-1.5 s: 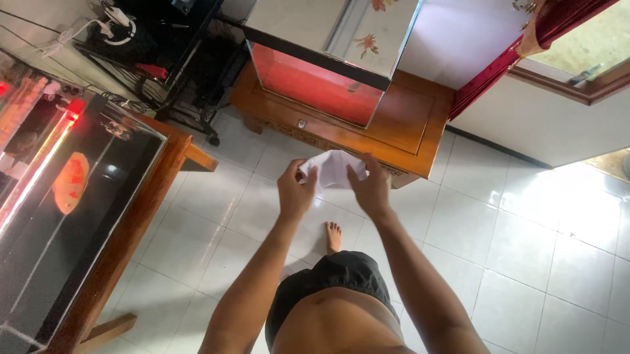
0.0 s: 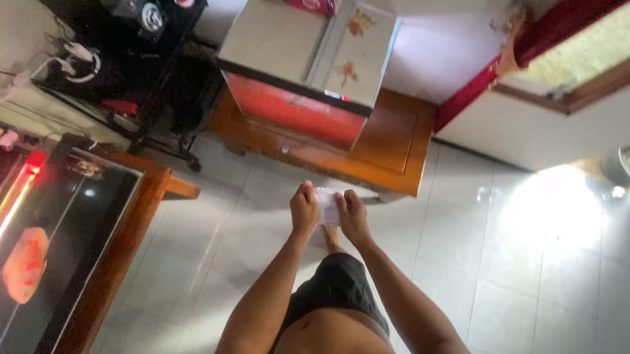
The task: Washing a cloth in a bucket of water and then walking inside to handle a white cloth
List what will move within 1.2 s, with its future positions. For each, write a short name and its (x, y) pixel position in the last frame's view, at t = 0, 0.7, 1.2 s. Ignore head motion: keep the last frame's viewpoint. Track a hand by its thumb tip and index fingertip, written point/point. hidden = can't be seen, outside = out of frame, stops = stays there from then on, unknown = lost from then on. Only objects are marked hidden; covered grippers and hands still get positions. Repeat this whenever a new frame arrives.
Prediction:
white cloth: (328, 206) (328, 75) (335, 83)
left hand: (307, 180)/(312, 193) (293, 217)/(303, 222) (290, 200)/(298, 207)
right hand: (339, 191)/(342, 201) (344, 65)/(339, 74) (355, 83)/(357, 87)

